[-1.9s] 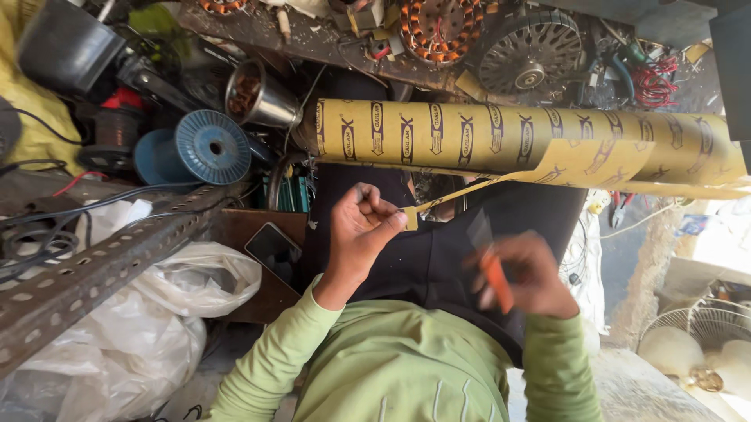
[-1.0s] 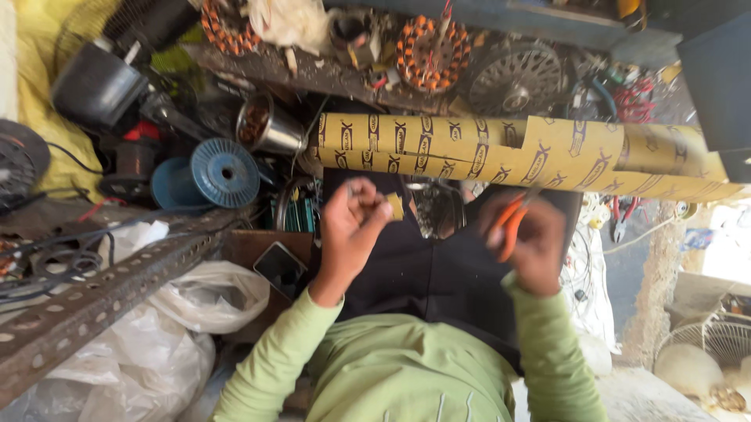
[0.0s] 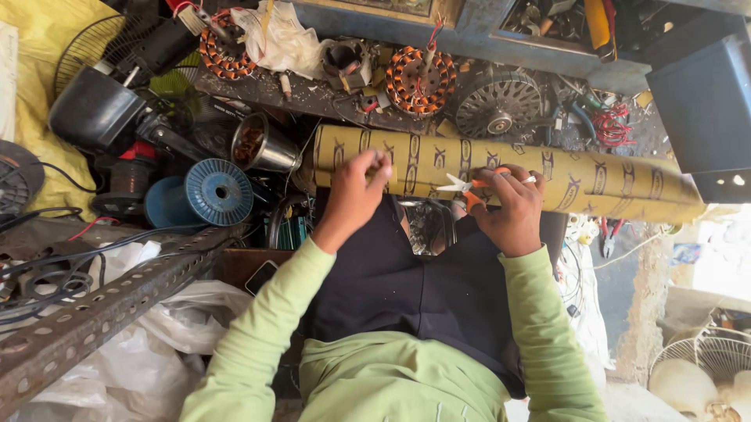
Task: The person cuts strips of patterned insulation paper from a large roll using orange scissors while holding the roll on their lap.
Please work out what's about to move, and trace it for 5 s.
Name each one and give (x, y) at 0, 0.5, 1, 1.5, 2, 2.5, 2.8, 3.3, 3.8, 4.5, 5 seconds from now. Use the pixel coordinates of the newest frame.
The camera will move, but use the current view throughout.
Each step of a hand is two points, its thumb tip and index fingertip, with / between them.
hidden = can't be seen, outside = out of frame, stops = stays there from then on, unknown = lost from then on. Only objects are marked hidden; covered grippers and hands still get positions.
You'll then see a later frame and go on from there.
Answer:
orange-handled scissors: (469, 190) (466, 200) (497, 219) (441, 239) (427, 235) (428, 236) (428, 239) (427, 238) (441, 274) (423, 256) (422, 257)
roll of yellow patterned insulation paper: (505, 173) (502, 167) (503, 178) (484, 170) (475, 172) (472, 169) (475, 169) (477, 168) (478, 158) (469, 162) (464, 162)
left hand: (390, 166)/(388, 166) (397, 184)/(395, 179) (404, 206)/(405, 203) (406, 214)/(396, 209) (400, 223)/(389, 208) (403, 225)/(390, 209) (409, 228)/(392, 212) (409, 226)/(391, 212) (401, 217)/(379, 209) (402, 221)/(377, 215) (402, 221)/(377, 216)
right hand: (478, 201)/(481, 176) (476, 203)/(473, 185) (481, 218)/(494, 208) (434, 230)/(439, 221) (413, 232)/(420, 218) (412, 234)/(424, 221) (411, 234)/(423, 222) (410, 235)/(423, 223) (441, 294)/(426, 278) (420, 281)/(407, 266) (416, 282)/(407, 270)

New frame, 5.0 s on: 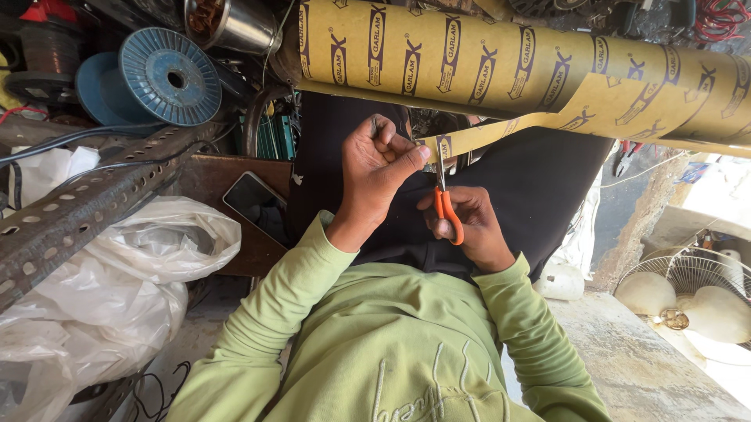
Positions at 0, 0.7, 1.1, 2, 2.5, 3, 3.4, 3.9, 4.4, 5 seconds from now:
orange-handled scissors: (444, 197) (443, 196) (480, 171) (516, 83) (503, 90) (491, 121) (485, 146) (452, 166) (458, 165) (458, 165)
roll of yellow patterned insulation paper: (522, 75) (526, 73) (548, 54) (583, 74) (571, 67) (573, 67) (547, 68) (531, 64) (515, 60) (511, 61)
small yellow paper piece: hidden (428, 150) (418, 132) hidden hidden hidden hidden hidden hidden hidden
left hand: (424, 151)/(392, 142) (423, 154)/(389, 148) (412, 129)/(385, 119) outside (436, 93)/(432, 88) (447, 98)/(445, 94) (448, 137)/(436, 122) (443, 139)/(435, 125) (444, 149)/(433, 122) (444, 146)/(428, 115)
right hand: (435, 228)/(422, 209) (437, 222)/(427, 212) (459, 198)/(462, 179) (523, 102)/(532, 68) (512, 107)/(523, 69) (502, 124)/(504, 95) (498, 150)/(496, 121) (451, 160)/(455, 144) (452, 153)/(459, 140) (454, 148)/(459, 139)

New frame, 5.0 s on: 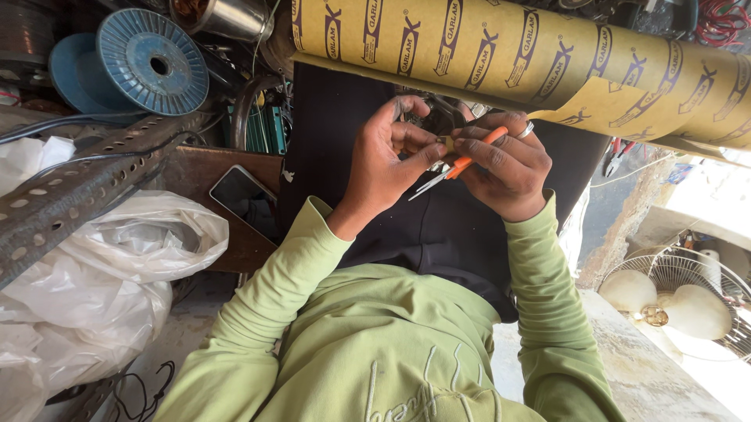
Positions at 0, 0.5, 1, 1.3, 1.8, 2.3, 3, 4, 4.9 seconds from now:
orange-handled scissors: (458, 166) (469, 152) (562, 151) (504, 190) (458, 202) (451, 194) (446, 187) (439, 183) (508, 86)
roll of yellow patterned insulation paper: (516, 61) (504, 79) (515, 75) (525, 67) (527, 63) (523, 61) (518, 63) (511, 65) (587, 79)
small yellow paper piece: hidden hidden hidden hidden hidden hidden hidden (427, 137) outside
left hand: (443, 147)/(427, 113) (441, 143)/(425, 100) (440, 136)/(422, 106) (440, 136)/(419, 105) (437, 134)/(413, 105) (434, 133)/(409, 108) (429, 134)/(403, 116) (419, 135)/(390, 121) outside
right hand: (453, 149)/(459, 141) (463, 156)/(467, 126) (512, 175)/(549, 121) (470, 204)/(478, 174) (450, 231)/(434, 209) (444, 221)/(428, 198) (435, 213)/(425, 194) (428, 208)/(420, 196) (509, 92)/(522, 63)

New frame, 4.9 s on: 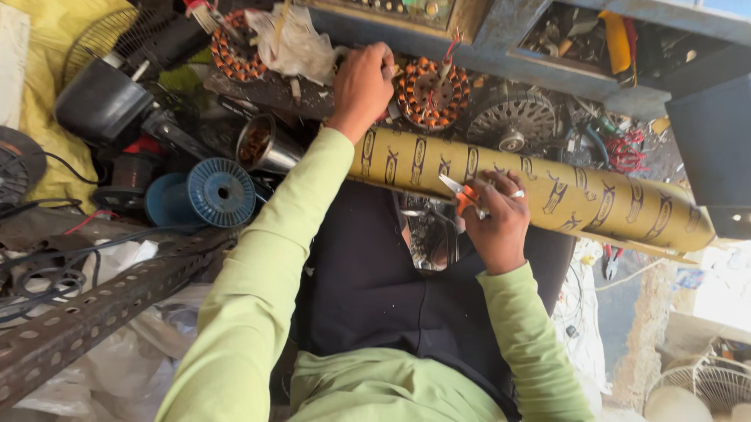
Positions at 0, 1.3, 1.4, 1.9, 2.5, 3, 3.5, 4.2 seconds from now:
orange-handled scissors: (465, 195) (473, 201) (475, 203) (442, 243) (440, 238) (438, 240) (465, 271) (439, 262)
roll of yellow patterned insulation paper: (516, 189) (489, 181) (490, 183) (485, 181) (475, 178) stops
left hand: (386, 67)/(386, 67) (427, 227)/(425, 219) (430, 227)/(428, 221) (433, 222)/(424, 215) (431, 228)/(422, 215) (429, 225)/(416, 214) (424, 218)/(410, 207) (423, 219)/(404, 213)
right hand: (467, 198)/(470, 180) (468, 220)/(469, 205) (468, 222)/(466, 205) (444, 239)/(442, 223) (441, 231)/(439, 217) (442, 231)/(439, 216) (455, 291)/(445, 271) (429, 283)/(421, 272)

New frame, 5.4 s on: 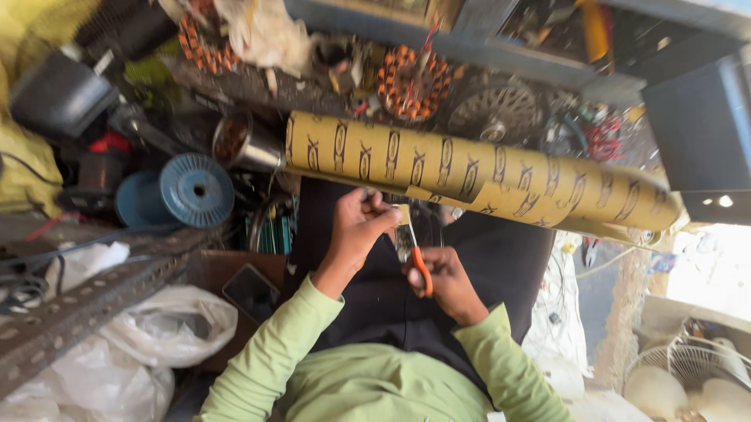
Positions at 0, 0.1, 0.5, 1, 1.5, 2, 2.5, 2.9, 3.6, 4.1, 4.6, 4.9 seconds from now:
orange-handled scissors: (418, 256) (437, 249) (467, 201) (449, 198) (463, 214) (470, 216) (442, 264) (449, 254) (445, 251) (445, 249) (482, 298) (438, 289)
roll of yellow patterned insulation paper: (481, 177) (481, 177) (509, 188) (496, 186) (479, 189) (485, 218) (487, 211) (485, 208) (487, 205) (488, 203) (499, 203) (503, 205)
small yellow paper piece: (401, 215) (384, 176) (382, 73) hidden hidden hidden hidden hidden hidden hidden hidden hidden
left hand: (400, 211)/(380, 204) (382, 174)/(365, 176) (379, 75)/(375, 75) (391, 162)/(391, 159) (419, 227)/(417, 224) (437, 241)/(427, 240) (434, 237)/(423, 227) (427, 232)/(418, 221) (430, 238)/(416, 224) (432, 238)/(416, 221) (427, 234)/(405, 220) (429, 231)/(406, 218)
right hand: (409, 277)/(405, 274) (421, 269)/(422, 261) (464, 206)/(476, 189) (456, 208)/(455, 185) (472, 227)/(462, 207) (468, 247)/(471, 208) (445, 252)/(447, 241) (447, 247)/(455, 230) (443, 245)/(448, 226) (443, 244)/(447, 226) (454, 304)/(468, 274) (437, 310)/(418, 297)

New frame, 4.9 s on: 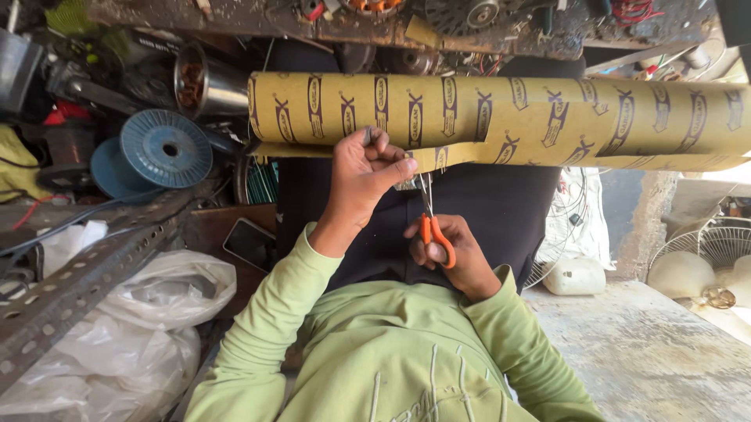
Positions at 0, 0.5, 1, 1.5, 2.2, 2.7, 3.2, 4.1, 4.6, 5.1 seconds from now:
orange-handled scissors: (431, 225) (427, 208) (426, 208) (427, 207) (425, 207) (427, 206) (430, 207) (464, 124) (476, 179) (473, 183)
roll of yellow patterned insulation paper: (495, 120) (491, 119) (489, 120) (485, 118) (485, 117) (493, 117) (501, 120) (526, 125) (490, 130) (479, 119)
small yellow paper piece: hidden hidden hidden hidden (412, 165) (409, 166) (396, 158) hidden hidden hidden
left hand: (412, 164)/(384, 151) (409, 165)/(381, 153) (410, 164)/(381, 152) (409, 163)/(382, 153) (408, 168)/(381, 155) (402, 167)/(382, 155) (392, 161)/(378, 150) (381, 72)/(370, 63) (429, 179)/(426, 167) (437, 176)/(427, 159)
right hand: (431, 248)/(411, 235) (419, 235)/(405, 218) (418, 234)/(406, 218) (419, 234)/(405, 218) (418, 230)/(408, 222) (418, 232)/(417, 228) (423, 236)/(418, 224) (464, 134)/(472, 109) (476, 180)/(483, 157) (473, 175)/(472, 160)

